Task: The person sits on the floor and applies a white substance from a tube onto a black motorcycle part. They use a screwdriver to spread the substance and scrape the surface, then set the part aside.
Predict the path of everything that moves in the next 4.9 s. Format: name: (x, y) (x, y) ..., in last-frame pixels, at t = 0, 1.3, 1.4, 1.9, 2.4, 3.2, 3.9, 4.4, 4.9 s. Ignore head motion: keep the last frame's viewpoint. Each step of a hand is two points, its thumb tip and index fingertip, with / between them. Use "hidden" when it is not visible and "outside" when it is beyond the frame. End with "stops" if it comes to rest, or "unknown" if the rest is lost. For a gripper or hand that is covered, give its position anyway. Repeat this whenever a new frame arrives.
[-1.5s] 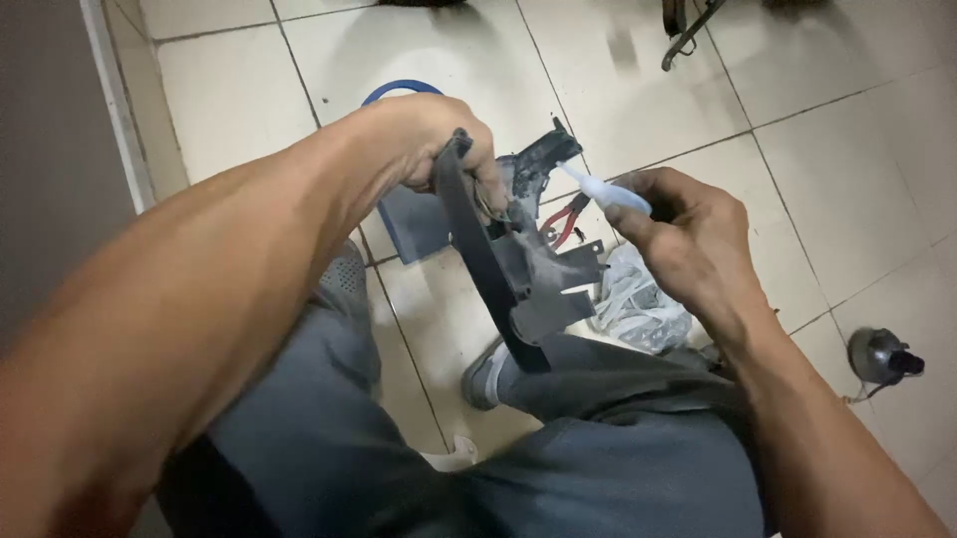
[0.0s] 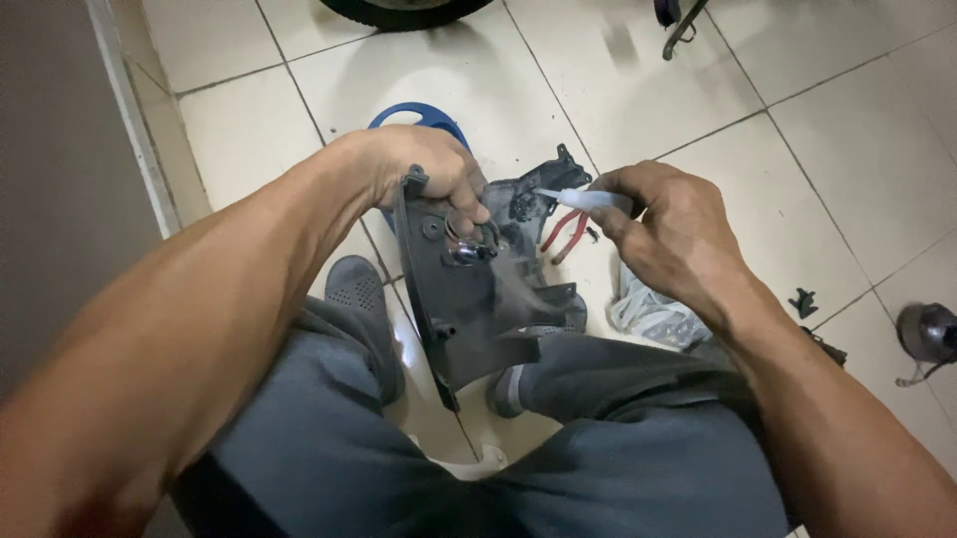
black plastic motorcycle panel: (486, 269) (477, 276) (478, 276) (473, 278) (477, 277) (475, 258) (465, 202) (430, 206) (412, 190)
small white glue tube: (589, 200) (581, 205) (580, 205) (574, 205) (575, 205) (684, 174) (633, 275) (613, 276) (603, 259)
left hand: (488, 236)/(481, 220) (485, 246)/(484, 220) (490, 251)/(481, 232) (488, 240)/(483, 229) (500, 259)/(483, 232) (459, 211)/(465, 226) (440, 163)/(435, 167) (416, 167)/(415, 166) (393, 160)/(396, 151)
right hand: (596, 211)/(591, 195) (596, 215)/(590, 196) (595, 217)/(590, 195) (593, 214)/(582, 194) (593, 212)/(586, 195) (677, 192)/(683, 171) (632, 271)/(648, 258) (607, 280)/(623, 273) (595, 263)/(607, 261)

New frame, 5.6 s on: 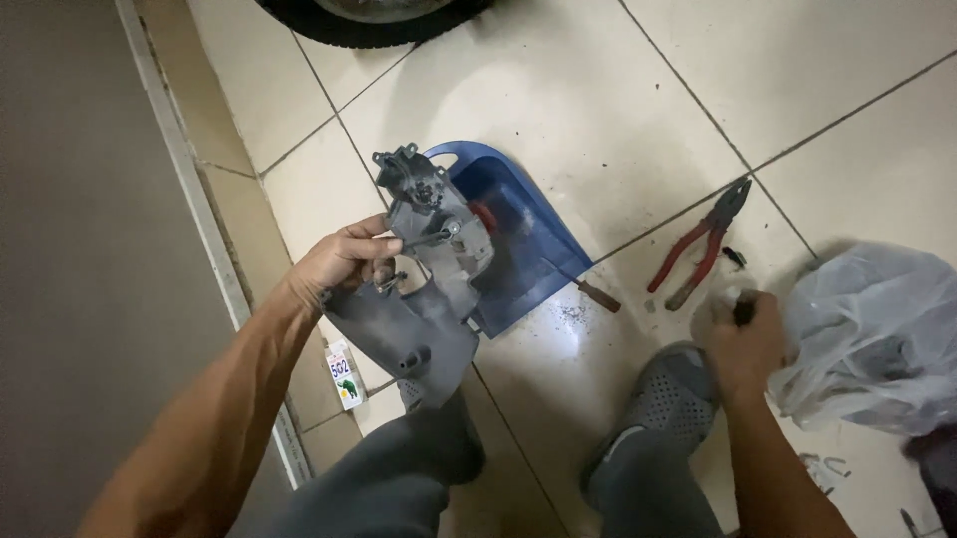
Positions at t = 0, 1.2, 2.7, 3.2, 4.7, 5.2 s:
black plastic motorcycle panel: (419, 279) (449, 289) (457, 298) hidden (460, 304) (470, 320)
small white glue tube: (728, 303) (765, 276) hidden hidden (767, 265) (767, 265)
screwdriver with red-brown handle: (589, 290) (589, 290) (651, 338) (901, 506) (894, 446) (716, 385)
left hand: (401, 247)/(383, 246) (428, 262)/(427, 259) (495, 248)/(505, 236) unknown
right hand: (719, 305)/(738, 302) (756, 276)/(763, 279) (656, 359)/(665, 353) (875, 529)/(893, 529) (871, 467)/(882, 476) (735, 430)/(744, 422)

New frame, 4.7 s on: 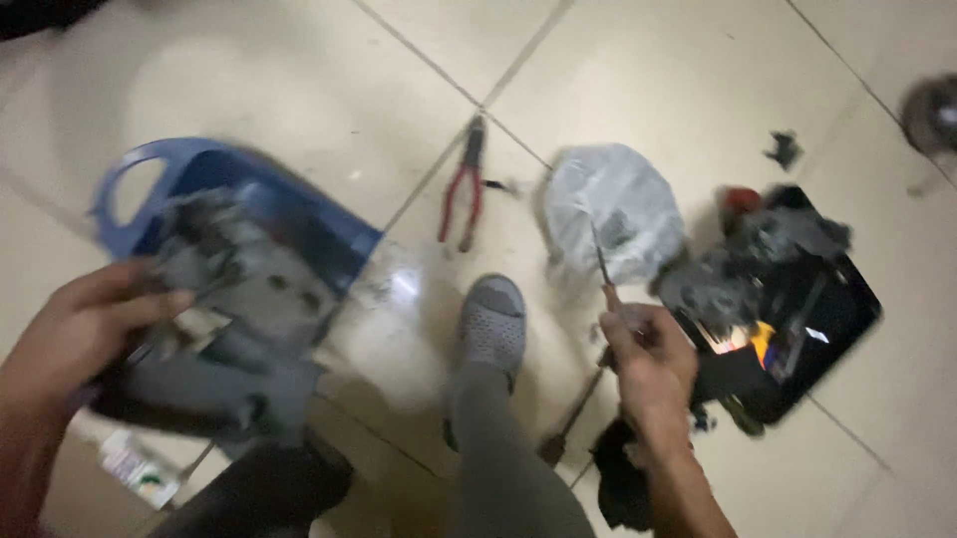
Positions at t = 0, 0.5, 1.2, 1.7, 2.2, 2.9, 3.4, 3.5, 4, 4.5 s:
black plastic motorcycle panel: (224, 329) (210, 344) (182, 373) (183, 394) (183, 402) (219, 333) (219, 329) (219, 329) (228, 330) (218, 358)
screwdriver with red-brown handle: (612, 294) (406, 344) (71, 448) (95, 374) (105, 390) (627, 313) (614, 288) (614, 287) (643, 308) (400, 363)
left hand: (188, 300)/(181, 279) (163, 308)/(155, 299) (123, 346)/(136, 295) (134, 359)/(148, 324) (144, 360)/(161, 325) (163, 310)/(161, 286) (158, 310)/(158, 286) (162, 313)/(160, 287) (176, 316)/(170, 298) (154, 347)/(152, 295)
right hand: (607, 316)/(616, 319) (484, 337)/(488, 327) (252, 359)/(268, 328) (265, 312)/(267, 290) (288, 304)/(270, 300) (631, 300)/(608, 306) (619, 276)/(606, 279) (619, 281)/(606, 276) (647, 303)/(621, 287) (485, 309)/(450, 330)

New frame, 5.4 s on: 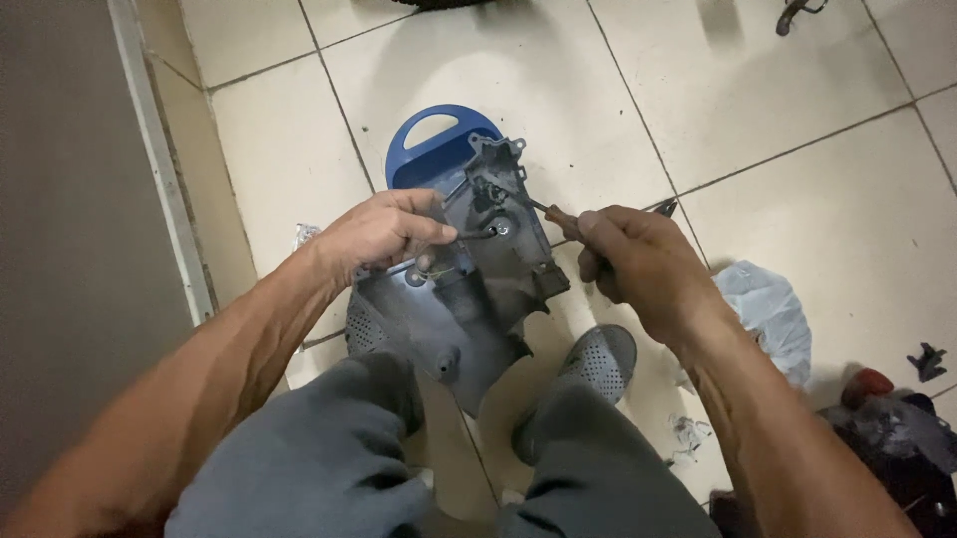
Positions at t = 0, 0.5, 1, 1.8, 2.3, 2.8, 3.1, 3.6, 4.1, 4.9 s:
black plastic motorcycle panel: (464, 279) (462, 280) (466, 277) (463, 273) (461, 270) (458, 274) (458, 273) (455, 276) (452, 282) (424, 262)
screwdriver with red-brown handle: (559, 218) (564, 212) (563, 220) (575, 220) (569, 219) (564, 224) (568, 223) (559, 221) (565, 217) (564, 295)
left hand: (461, 235)/(449, 234) (458, 237)/(448, 230) (458, 238)/(457, 230) (458, 240)/(452, 233) (446, 237)/(444, 222) (440, 239)/(445, 220) (449, 238)/(452, 222) (458, 245)/(453, 235) (455, 250)/(462, 236) (412, 227)/(414, 216)
right hand: (582, 219)/(569, 250) (589, 217)/(583, 212) (591, 222)/(582, 216) (602, 230)/(593, 219) (592, 234)/(592, 219) (592, 238)/(591, 222) (595, 241)/(594, 222) (589, 227)/(589, 210) (593, 224)/(591, 211) (580, 302)/(573, 295)

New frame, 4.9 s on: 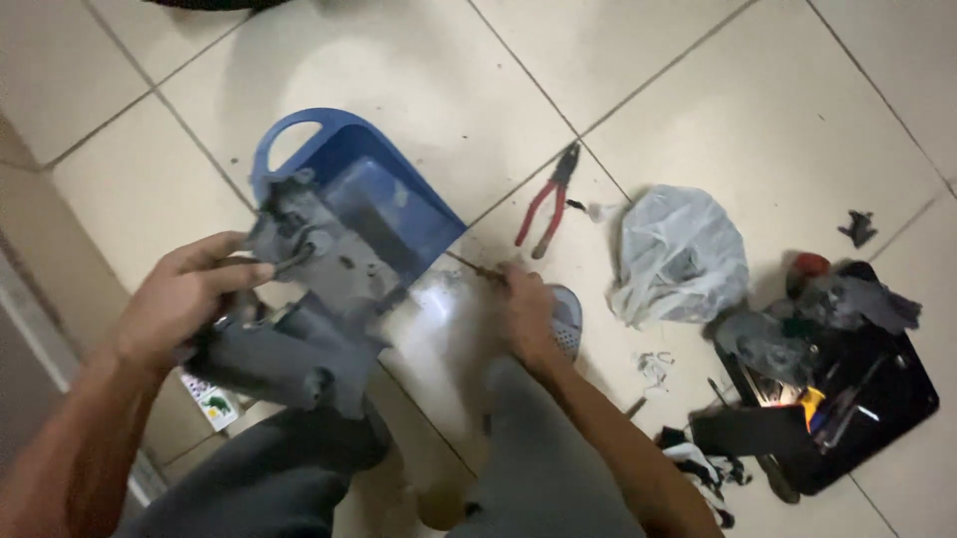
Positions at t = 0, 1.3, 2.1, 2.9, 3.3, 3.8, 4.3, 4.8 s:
black plastic motorcycle panel: (302, 302) (260, 295) (222, 381) (221, 382) (225, 376) stops
small white glue tube: (595, 212) (566, 194) (345, 210) (282, 210) (270, 215) (263, 210) (259, 220) (267, 202)
screwdriver with red-brown handle: (490, 275) (487, 299) stops
left hand: (271, 270)/(274, 256) (208, 255)/(217, 220) (157, 368)/(184, 285) (180, 360)/(209, 294) (182, 359)/(210, 283) (178, 357)/(208, 282) (183, 356)/(214, 283) (174, 346)/(202, 269)
right hand: (501, 282)/(495, 274) (561, 206)/(571, 204) (375, 247)/(369, 199) (319, 223)/(304, 195) (313, 226)/(304, 205) (304, 224)/(299, 203) (290, 227)/(287, 210) (307, 212)/(298, 197)

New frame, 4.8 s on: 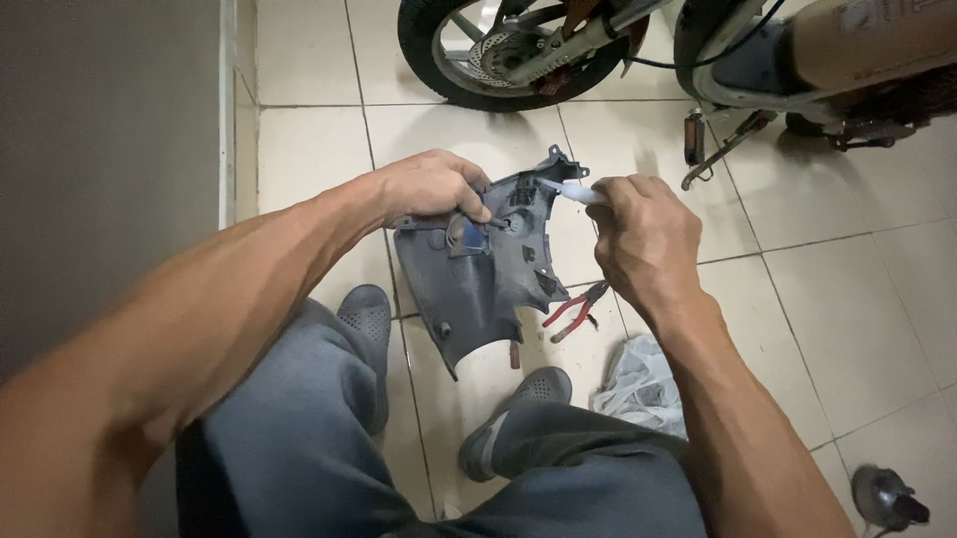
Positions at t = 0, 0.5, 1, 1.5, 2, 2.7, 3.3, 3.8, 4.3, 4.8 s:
black plastic motorcycle panel: (480, 259) (480, 256) (481, 257) (481, 257) (477, 257) (481, 252) (481, 254) (481, 224) (492, 212) (481, 189)
small white glue tube: (580, 193) (588, 197) (580, 198) (585, 198) (587, 194) (583, 193) (594, 190) (661, 255) (608, 345) (587, 365)
left hand: (489, 228)/(498, 206) (483, 221)/(493, 203) (485, 235)/(493, 211) (487, 230)/(496, 209) (488, 231)/(497, 211) (483, 208)/(494, 191) (478, 210)/(489, 193) (473, 181)/(471, 172) (481, 173)/(473, 166) (454, 163)/(458, 163)
right hand: (593, 205)/(596, 197) (598, 214)/(602, 200) (592, 211)/(596, 202) (596, 210)/(599, 202) (596, 211)/(600, 199) (600, 209)/(598, 198) (603, 208)/(606, 193) (645, 269)/(667, 240) (594, 350)/(612, 342) (584, 366)/(592, 367)

